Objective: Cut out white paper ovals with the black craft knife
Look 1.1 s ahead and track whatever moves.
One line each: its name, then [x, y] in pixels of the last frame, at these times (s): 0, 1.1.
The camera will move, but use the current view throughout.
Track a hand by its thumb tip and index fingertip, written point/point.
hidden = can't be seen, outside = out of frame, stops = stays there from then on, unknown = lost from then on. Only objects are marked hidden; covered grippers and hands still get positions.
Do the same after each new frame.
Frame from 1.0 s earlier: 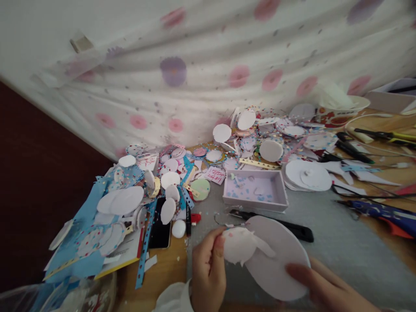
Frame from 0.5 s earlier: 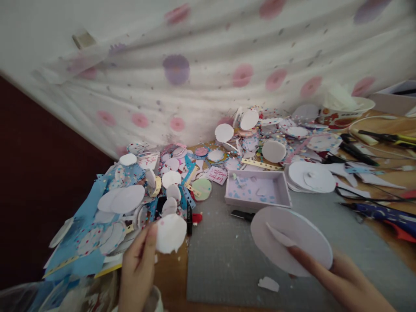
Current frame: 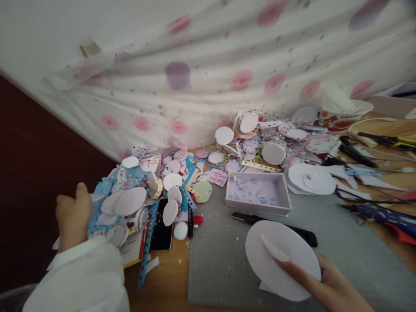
large white paper oval: [283, 260] [260, 280]
left hand: [101, 178]/[95, 186] [244, 253]/[253, 240]
right hand: [280, 254]/[272, 257] [256, 263]/[249, 242]

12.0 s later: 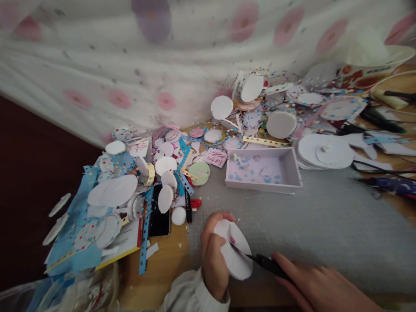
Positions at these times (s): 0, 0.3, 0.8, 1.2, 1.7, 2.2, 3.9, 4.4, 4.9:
large white paper oval: [235, 250] [236, 251] [240, 255] [238, 247] [246, 254] [257, 285] hidden hidden hidden
black craft knife: [273, 267] [276, 259] [278, 241] [292, 233] [314, 221] [318, 221] stops
large white paper oval with center stub: hidden hidden hidden hidden hidden hidden hidden [229, 173] [270, 246]
small white paper disc: hidden hidden hidden hidden hidden hidden hidden [223, 157] [258, 264]
folded white and pink paper scrap: [232, 237] [233, 240] [238, 238] [236, 234] [243, 238] [295, 261] hidden hidden hidden
left hand: [226, 237]/[233, 222] [228, 241]/[238, 223] [232, 244]/[247, 225] [227, 235]/[237, 215] [233, 241]/[241, 209] [232, 262]/[250, 226] [170, 126]/[166, 122] [211, 132]/[204, 139] [290, 300]/[261, 233]
right hand: [280, 273]/[271, 268] [282, 267]/[273, 262] [284, 249]/[274, 245] unknown

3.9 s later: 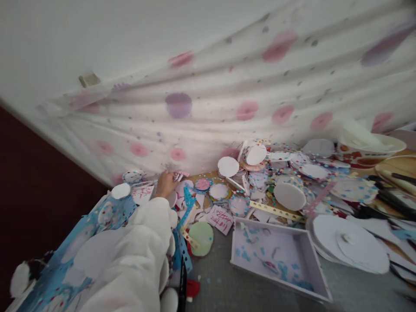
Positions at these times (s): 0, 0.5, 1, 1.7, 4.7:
large white paper oval with center stub: hidden [239, 248] outside outside [59, 280]
small white paper disc: hidden [235, 265] outside outside outside
left hand: [180, 176]/[178, 171] [222, 227]/[215, 238] outside outside outside

